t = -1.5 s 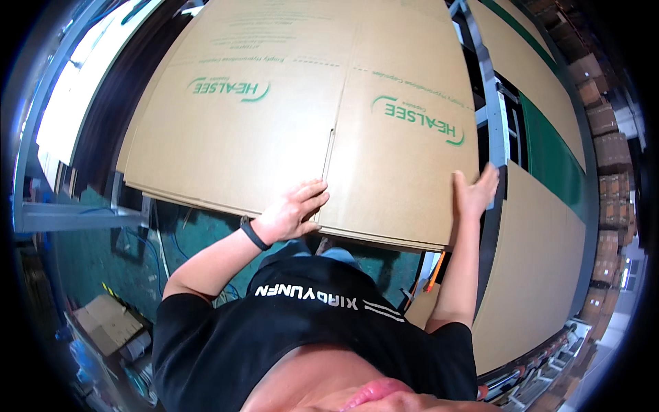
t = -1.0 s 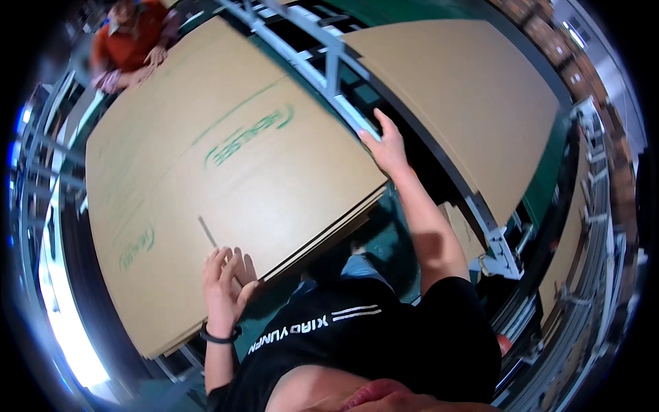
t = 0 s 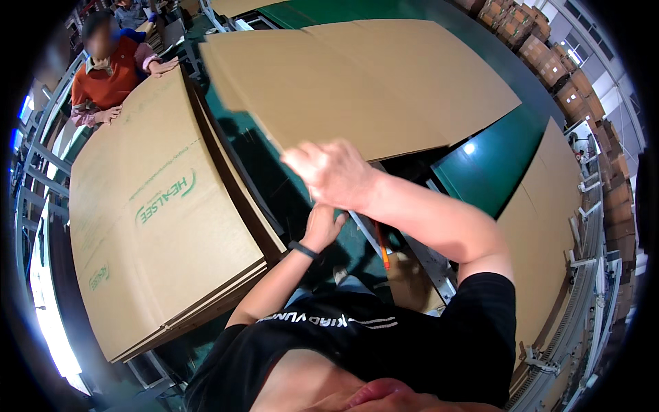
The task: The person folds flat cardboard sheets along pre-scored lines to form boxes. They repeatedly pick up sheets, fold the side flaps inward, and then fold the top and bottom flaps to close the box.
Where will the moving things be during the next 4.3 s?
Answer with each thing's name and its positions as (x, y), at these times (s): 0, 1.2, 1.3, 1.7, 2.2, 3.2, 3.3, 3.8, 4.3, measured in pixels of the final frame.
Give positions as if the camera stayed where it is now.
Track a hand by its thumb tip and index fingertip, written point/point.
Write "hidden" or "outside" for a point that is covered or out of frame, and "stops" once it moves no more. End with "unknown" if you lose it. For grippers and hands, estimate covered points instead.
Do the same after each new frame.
printed cardboard box sheet: (360, 88) (290, 154) (266, 175) (194, 256) (209, 262) stops
black wristband: (304, 249) (234, 303) (221, 344) (156, 409) (183, 355) (201, 322) (201, 322) (202, 331) (208, 329)
left hand: (343, 215)/(341, 201) (245, 253)/(245, 242) (218, 294)/(215, 281) (145, 374)/(127, 363) (181, 328)/(163, 310) (203, 280)/(189, 264) (201, 284)/(187, 270) (205, 292)/(202, 281) (212, 294)/(209, 285)
right hand: (308, 168)/(300, 158) (411, 163)/(404, 156) (405, 180)/(398, 170) (262, 324)/(257, 314) (204, 384)/(196, 367) (218, 330)/(210, 321) (218, 329)/(209, 322) (216, 335)/(213, 331) (222, 335)/(219, 330)

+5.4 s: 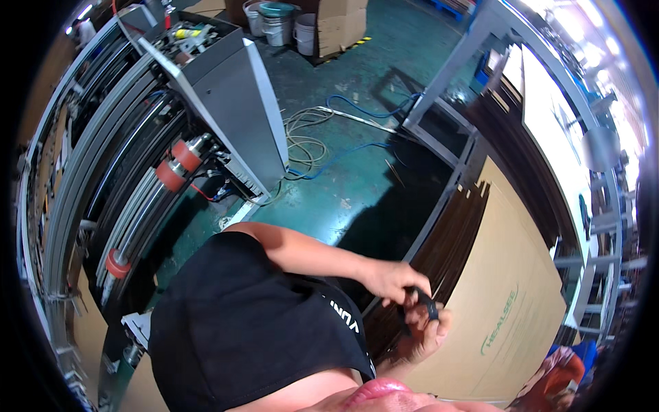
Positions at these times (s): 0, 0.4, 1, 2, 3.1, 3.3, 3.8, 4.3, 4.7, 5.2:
printed cardboard box sheet: (499, 299) (499, 299) (499, 299) (489, 374) (492, 348) (484, 346) (488, 347) (490, 348) (485, 350) (484, 352)
left hand: (403, 297)/(428, 292) (207, 21)/(195, 16) (421, 304)/(442, 321) (397, 349)/(405, 355) (413, 313)/(410, 334) (401, 304)/(397, 324) (408, 314)/(401, 329) (418, 320)/(411, 333) (413, 317)/(404, 328) (415, 318)/(412, 337)
right hand: (435, 328)/(441, 307) (436, 298)/(448, 288) outside (395, 392)/(413, 389) outside outside outside outside outside outside

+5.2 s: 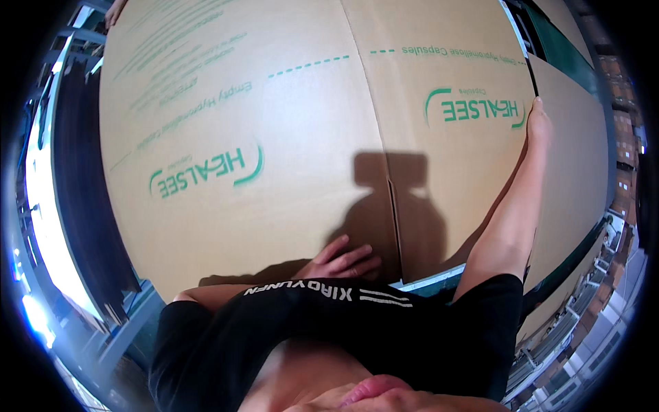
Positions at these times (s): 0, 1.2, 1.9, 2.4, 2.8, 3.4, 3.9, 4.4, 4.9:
printed cardboard box sheet: (314, 124) (320, 128) (424, 121) (416, 105) stops
printed cardboard box sheet: (571, 165) (571, 165) (571, 165) (554, 169) (582, 148) (566, 129) (555, 148) (525, 117) (416, 147)
left hand: (355, 289)/(377, 270) (390, 271)/(397, 239) (389, 269)/(399, 244) (512, 273)/(525, 261) (510, 265)/(518, 255) (517, 197)/(493, 180) (539, 215)/(535, 204) (563, 299)/(562, 271) (252, 371)/(227, 355)
right hand: (538, 97)/(535, 111) (416, 171)/(443, 120) (520, 246)/(533, 238) (517, 280)/(514, 282) (572, 218)/(565, 215) (614, 263)/(619, 239) (564, 237)/(560, 234) (566, 245)/(564, 231) (471, 296)/(456, 293)

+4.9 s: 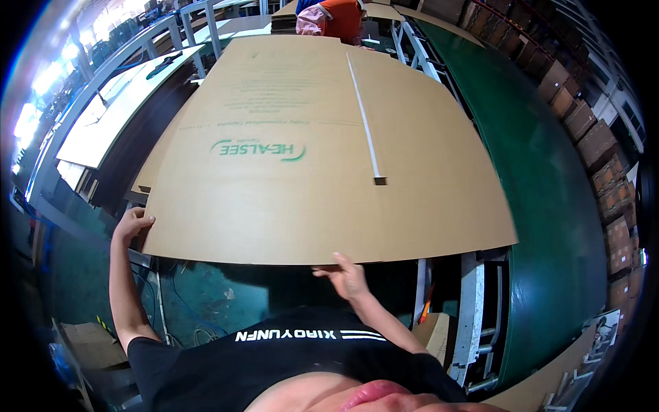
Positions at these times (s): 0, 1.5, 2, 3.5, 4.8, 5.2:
printed cardboard box sheet: (324, 160) (370, 141) (299, 153) (306, 159) (305, 177) (301, 177)
left hand: (154, 225)/(151, 213) (284, 226)/(296, 206) (296, 224)/(304, 205) (276, 213)/(297, 206) (287, 204)/(292, 203) (296, 202)/(308, 203)
right hand: (337, 254)/(323, 249) (530, 203)/(540, 195) (356, 219)/(341, 201) (452, 164)/(443, 175) (451, 157)/(456, 174) (445, 156)/(451, 172)

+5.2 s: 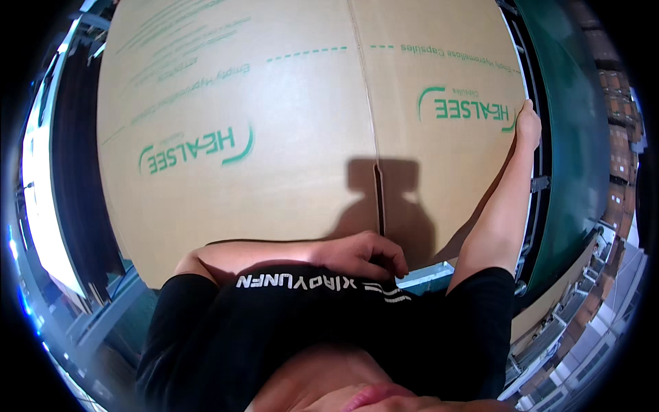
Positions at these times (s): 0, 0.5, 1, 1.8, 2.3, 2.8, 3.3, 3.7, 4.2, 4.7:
printed cardboard box sheet: (309, 113) (302, 126) (277, 70) (277, 74) (292, 102) (304, 111) (300, 110) (353, 122) (423, 115) (425, 111)
left hand: (386, 278)/(404, 276) (377, 279)/(389, 243) (382, 257)/(389, 233) (377, 248)/(394, 233) (348, 272)/(351, 239) (349, 269)/(351, 239) (348, 267)/(350, 241) (365, 221)/(351, 189) (339, 198)/(317, 172) (337, 197)/(317, 173)
right hand: (528, 100)/(526, 111) (514, 87)/(512, 99) (511, 88)/(505, 95) (521, 104)/(514, 115) (507, 105)/(503, 114) (430, 164)/(446, 131) (416, 190)/(435, 157) (411, 197)/(428, 160) (444, 266)/(451, 242) (448, 262)/(454, 246)

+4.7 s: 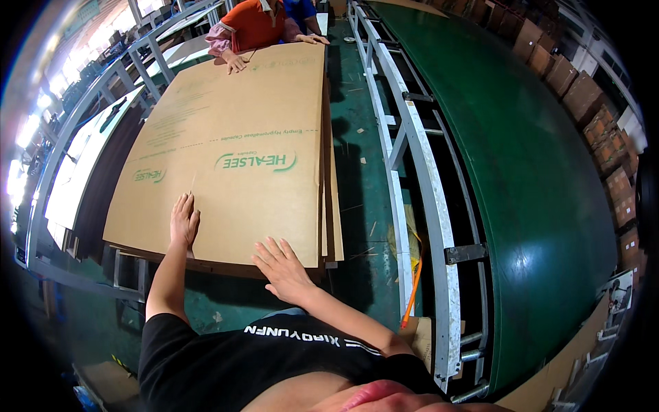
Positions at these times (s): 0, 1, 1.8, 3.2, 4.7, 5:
printed cardboard box sheet: (221, 154) (190, 175) (183, 174) (197, 155) (173, 172) (180, 179)
left hand: (196, 212)/(190, 196) (203, 210)/(194, 195) (207, 209)/(198, 195) (67, 205)/(59, 200) (159, 222)/(156, 202) (190, 199)/(188, 178)
right hand: (268, 286)/(255, 256) (275, 276)/(261, 252) (200, 208)/(201, 184) (227, 215)/(243, 204) (182, 243)/(190, 225) (184, 252)/(185, 232)

